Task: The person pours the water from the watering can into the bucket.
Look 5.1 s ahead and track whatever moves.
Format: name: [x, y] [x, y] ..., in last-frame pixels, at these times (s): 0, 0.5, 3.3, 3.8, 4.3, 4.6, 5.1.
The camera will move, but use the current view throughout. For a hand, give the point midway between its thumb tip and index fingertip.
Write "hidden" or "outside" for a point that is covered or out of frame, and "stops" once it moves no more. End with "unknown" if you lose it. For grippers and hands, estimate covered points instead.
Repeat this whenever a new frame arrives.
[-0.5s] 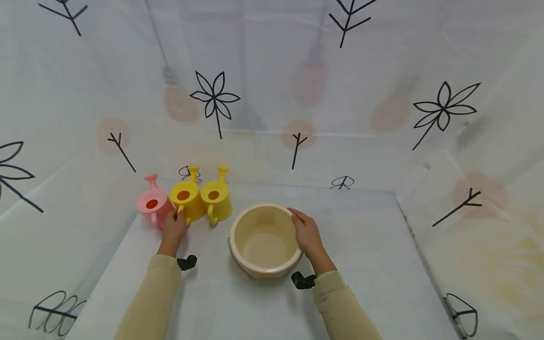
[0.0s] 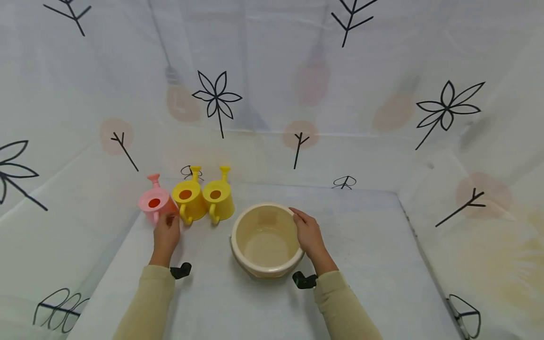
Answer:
pink watering can: [157, 205] [158, 206] hidden hidden [154, 225] [157, 223] [162, 220]
left hand: [181, 215] [169, 219] unknown

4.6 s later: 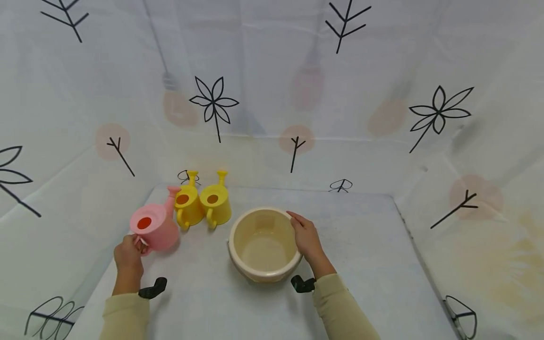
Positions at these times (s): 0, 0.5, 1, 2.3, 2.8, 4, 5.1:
pink watering can: [155, 228] [160, 225] [169, 221] [198, 228] [203, 229] [208, 230] [211, 229]
left hand: [142, 242] [145, 237] [151, 232] [185, 225] [193, 225] [204, 221] [211, 220]

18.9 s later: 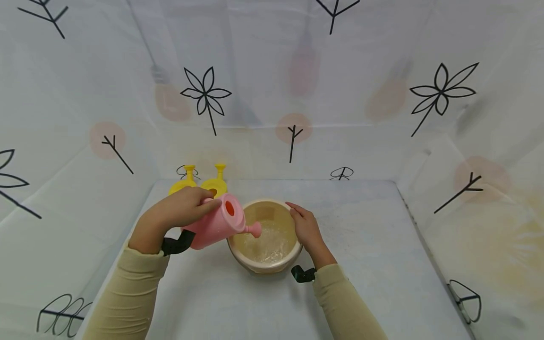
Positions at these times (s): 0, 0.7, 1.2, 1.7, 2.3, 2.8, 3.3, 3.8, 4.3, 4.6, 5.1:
pink watering can: [216, 222] [216, 221] [216, 221] [217, 221] [217, 221] [216, 221] [212, 221] [207, 223] [204, 226] [202, 228] [200, 231]
left hand: [223, 209] [223, 209] [222, 209] [222, 208] [223, 209] [222, 209] [214, 210] [208, 213] [203, 217] [199, 220] [189, 228]

